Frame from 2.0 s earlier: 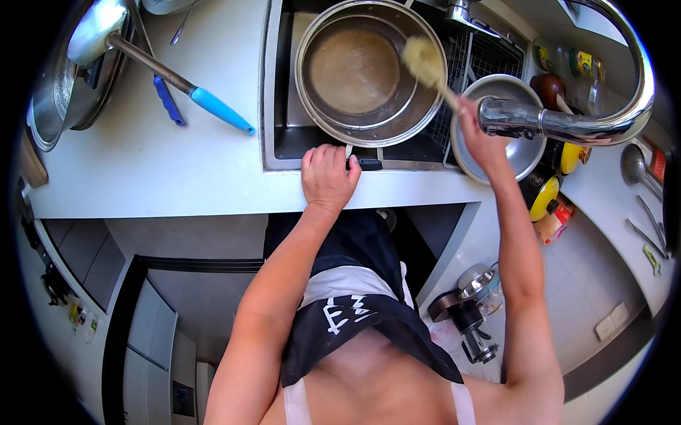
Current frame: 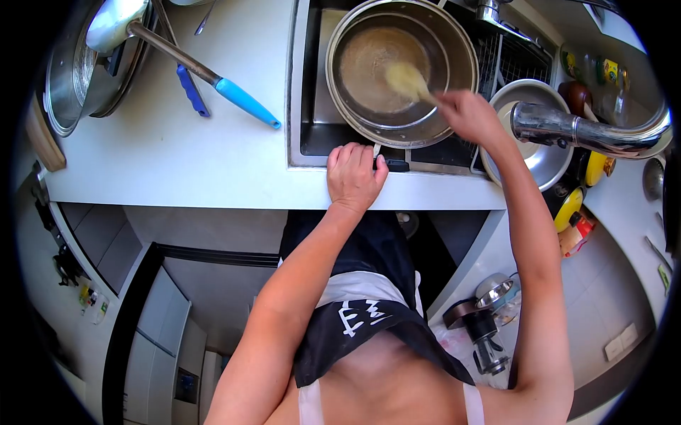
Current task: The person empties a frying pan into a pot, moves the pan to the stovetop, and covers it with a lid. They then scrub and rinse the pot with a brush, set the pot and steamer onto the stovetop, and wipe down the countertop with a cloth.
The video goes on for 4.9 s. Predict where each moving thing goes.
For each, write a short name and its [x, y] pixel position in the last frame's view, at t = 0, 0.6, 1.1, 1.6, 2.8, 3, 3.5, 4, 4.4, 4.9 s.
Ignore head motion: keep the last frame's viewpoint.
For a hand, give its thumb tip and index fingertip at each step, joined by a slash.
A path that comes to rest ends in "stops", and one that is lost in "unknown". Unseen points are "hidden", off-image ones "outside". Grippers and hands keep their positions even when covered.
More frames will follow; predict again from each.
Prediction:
wooden-handled dish brush: [416, 88] [359, 71] [374, 131] [396, 50] [374, 64] [424, 37] [491, 112] [478, 88] [451, 83] [429, 70]
right hand: [442, 103]/[437, 93] [388, 87]/[381, 81] [413, 160]/[406, 141] [415, 74]/[410, 63] [412, 83]/[401, 67] [456, 75]/[443, 54] [505, 143]/[503, 122] [486, 136]/[486, 108] [466, 109]/[461, 97] [439, 96]/[432, 88]

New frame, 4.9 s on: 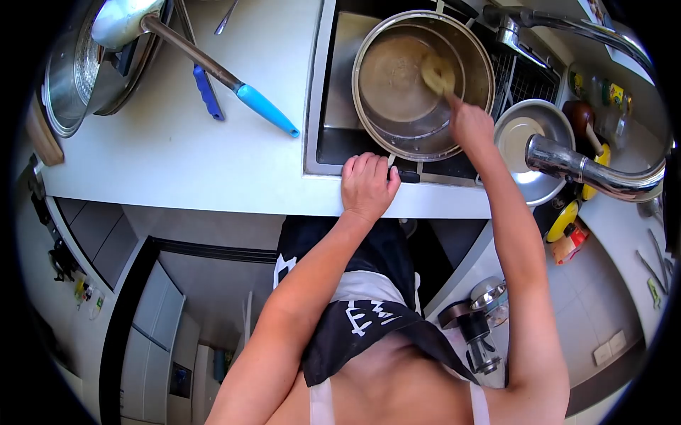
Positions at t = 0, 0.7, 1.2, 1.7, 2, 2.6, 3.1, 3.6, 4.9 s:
stainless steel pot with black handles: [422, 85] [424, 85] [427, 86] [428, 88] [432, 88] [434, 90] [436, 92] [429, 88] [437, 171]
wooden-handled dish brush: [444, 85] [386, 70] [410, 126] [481, 150] [461, 194] [475, 197] stops
left hand: [393, 167]/[387, 160] [395, 169]/[389, 161] [395, 167]/[388, 161] [391, 164]/[384, 157] [359, 104]/[349, 99] [362, 83]/[351, 90] [368, 86]/[359, 93] [391, 29]/[380, 22] [460, 151]/[427, 158]
right hand: [452, 112]/[445, 102] [400, 88]/[393, 81] [433, 131]/[429, 125] [470, 201]/[467, 198] [467, 233]/[457, 236] [485, 221]/[486, 221] [463, 221]/[469, 211] [438, 162]/[446, 154] [448, 214]/[451, 199]

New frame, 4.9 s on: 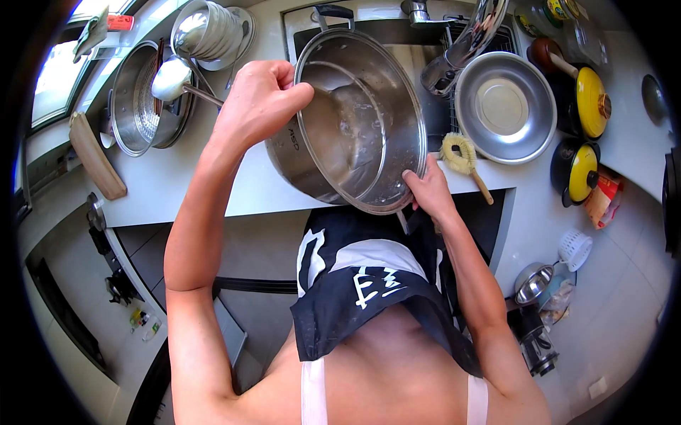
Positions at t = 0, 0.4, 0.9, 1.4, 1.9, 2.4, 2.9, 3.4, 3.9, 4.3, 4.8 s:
stainless steel pot with black handles: [349, 122] [342, 148] [358, 161] [362, 161] [349, 166] [355, 156] [351, 150] [378, 152] [446, 186] [412, 179] [386, 163]
left hand: [298, 89]/[276, 97] [287, 122]/[266, 135] [301, 146]/[288, 160] [307, 150]/[286, 170] [277, 58]/[263, 59] [299, 53]/[295, 56] [294, 51]/[295, 52] [318, 69]/[322, 71] [386, 110]/[392, 113] [321, 124]/[326, 125] [275, 131]/[280, 128]
right hand: [406, 168]/[412, 158] [400, 188]/[404, 174] [420, 192]/[418, 172] [423, 188]/[421, 164] [425, 185]/[419, 159] [432, 174]/[425, 161] [453, 191]/[436, 192] [500, 187]/[475, 191] [570, 193]/[538, 179] [536, 161]/[514, 157] [489, 121]/[478, 125]

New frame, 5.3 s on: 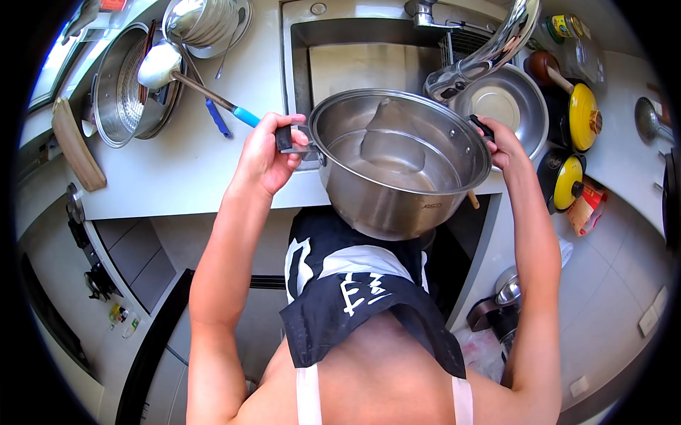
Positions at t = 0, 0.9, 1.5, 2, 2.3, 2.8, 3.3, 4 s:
stainless steel pot with black handles: [399, 159] [331, 134] [343, 87] [353, 67] [371, 74] [398, 96] [419, 113] [438, 165]
left hand: [286, 114]/[301, 114] [276, 122]/[286, 92] [268, 116]/[267, 119] [247, 86]/[248, 93] [269, 64]/[270, 74] [317, 52]/[319, 54] [351, 65]/[356, 57] [375, 127]/[381, 127]
right hand: [480, 114]/[471, 116] [394, 98]/[385, 103] [439, 67]/[425, 57] [456, 70]/[447, 69] [474, 100]/[469, 104] [500, 143]/[491, 146] [526, 163]/[522, 143] [568, 151]/[552, 106]

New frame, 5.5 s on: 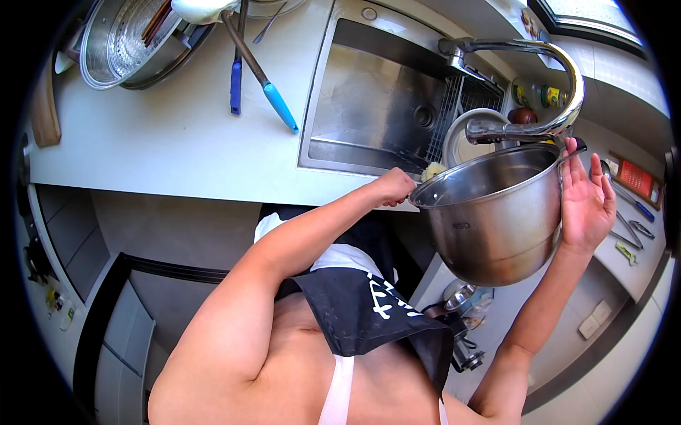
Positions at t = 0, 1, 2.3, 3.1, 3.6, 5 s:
stainless steel pot with black handles: [491, 209] [507, 215] [528, 220] [540, 231] [546, 236] [560, 265]
left hand: [414, 183]/[411, 196] [429, 196]/[423, 211] [462, 204]/[454, 230] [473, 213]/[465, 235] [482, 220]/[470, 236] [500, 226]/[476, 199]
right hand: [606, 176]/[593, 150] [630, 176]/[611, 141] [652, 167]/[628, 127] [667, 206]/[646, 159] unknown

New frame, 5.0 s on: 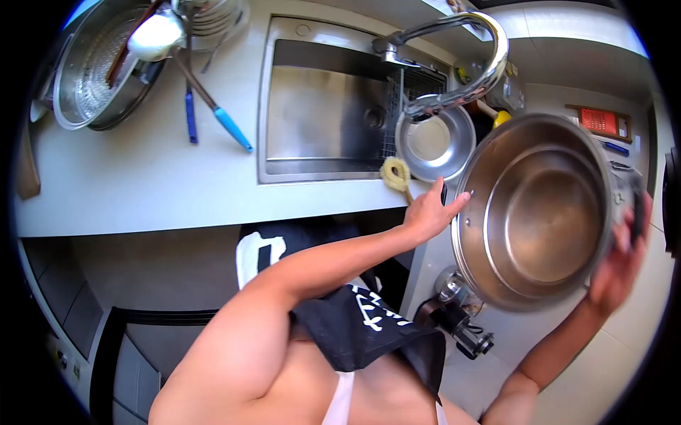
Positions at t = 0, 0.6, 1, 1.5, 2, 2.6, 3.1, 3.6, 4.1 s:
stainless steel pot with black handles: [534, 211] [490, 280] [354, 354] [130, 388] hidden hidden hidden hidden hidden
left hand: [463, 195]/[434, 178] [396, 233]/[393, 220] [266, 343]/[271, 324] [158, 391]/[148, 382] [93, 380]/[86, 369] unknown
right hand: [635, 225]/[635, 186] [589, 310]/[601, 276] [539, 361]/[558, 309] unknown

